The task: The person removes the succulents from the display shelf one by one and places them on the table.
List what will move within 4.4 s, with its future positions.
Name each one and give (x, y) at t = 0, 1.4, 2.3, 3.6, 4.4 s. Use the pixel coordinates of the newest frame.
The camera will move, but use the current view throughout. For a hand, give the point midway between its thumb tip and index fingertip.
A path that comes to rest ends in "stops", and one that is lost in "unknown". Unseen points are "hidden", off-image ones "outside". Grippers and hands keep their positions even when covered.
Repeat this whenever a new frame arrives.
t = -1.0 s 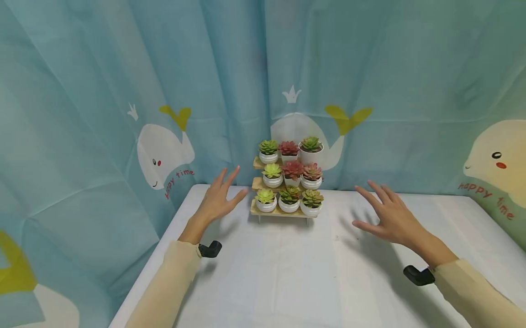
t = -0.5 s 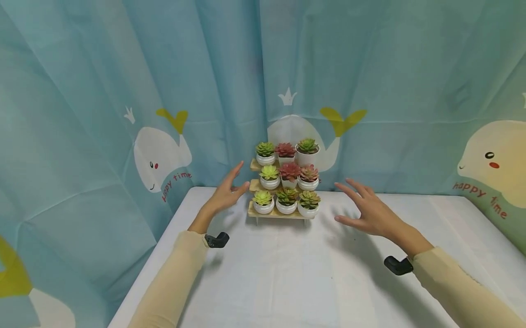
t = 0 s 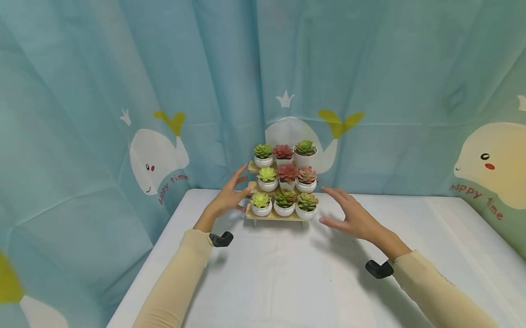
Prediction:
olive-green succulent in white pot: (307, 207) (307, 206) (306, 205) (334, 192) (337, 193)
right hand: (322, 204) (308, 206) (308, 207) (335, 193) (340, 193)

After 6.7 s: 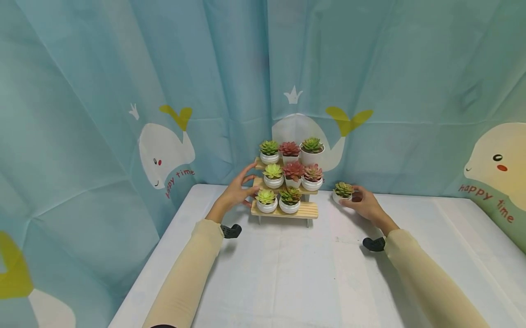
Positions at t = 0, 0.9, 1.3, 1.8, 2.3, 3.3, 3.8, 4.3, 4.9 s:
right hand: (346, 194) (352, 195) (361, 193) (361, 194) (348, 196) (310, 201) (299, 205) (295, 203) (293, 202)

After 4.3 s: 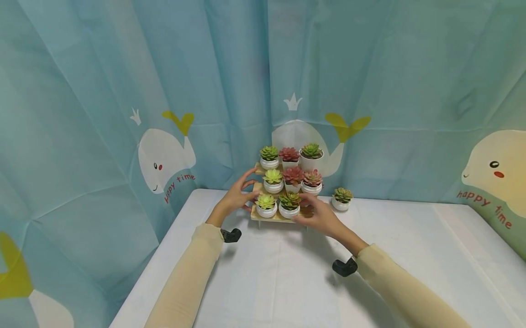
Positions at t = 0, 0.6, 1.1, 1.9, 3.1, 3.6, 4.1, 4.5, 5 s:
red-tipped green succulent in white pot: (289, 205) (289, 205) (289, 205) (291, 206) (317, 209) (339, 208) (359, 202) (366, 198) (368, 199)
right hand: (295, 207) (293, 207) (293, 207) (294, 208) (320, 211) (343, 210) (363, 204) (369, 201) (370, 200)

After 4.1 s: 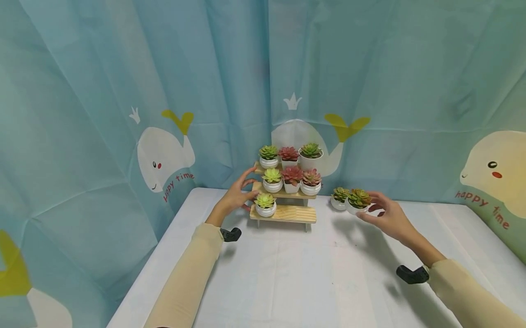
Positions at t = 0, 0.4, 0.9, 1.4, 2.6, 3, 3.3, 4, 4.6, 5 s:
right hand: (361, 203) (367, 200) (369, 200) (370, 200) (370, 201) (370, 201) (370, 201) (378, 202) stops

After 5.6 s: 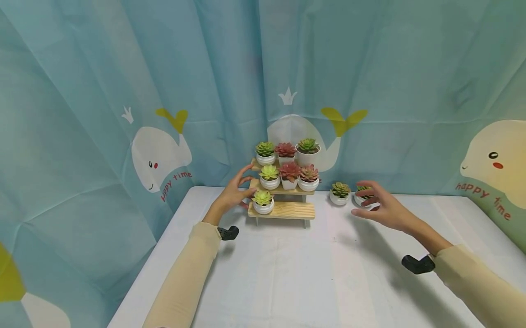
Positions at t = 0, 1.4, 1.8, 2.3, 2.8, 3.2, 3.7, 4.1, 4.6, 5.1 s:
right hand: (355, 198) (293, 203) (280, 204) (271, 203) (267, 204) (265, 204) (265, 203) (265, 203) (267, 205) (270, 206)

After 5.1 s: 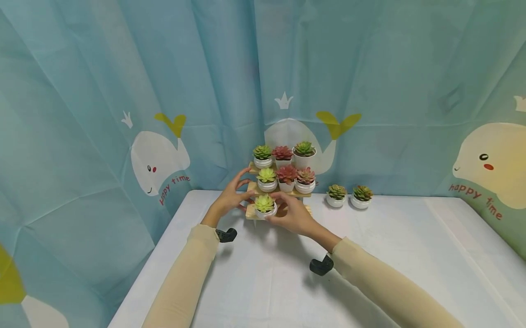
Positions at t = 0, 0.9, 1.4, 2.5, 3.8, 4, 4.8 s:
lime-green succulent in white pot: (265, 207) (293, 212) (319, 212) (377, 195) (386, 199) stops
right hand: (268, 208) (296, 213) (322, 214) (382, 198) (392, 199) (391, 200) unknown

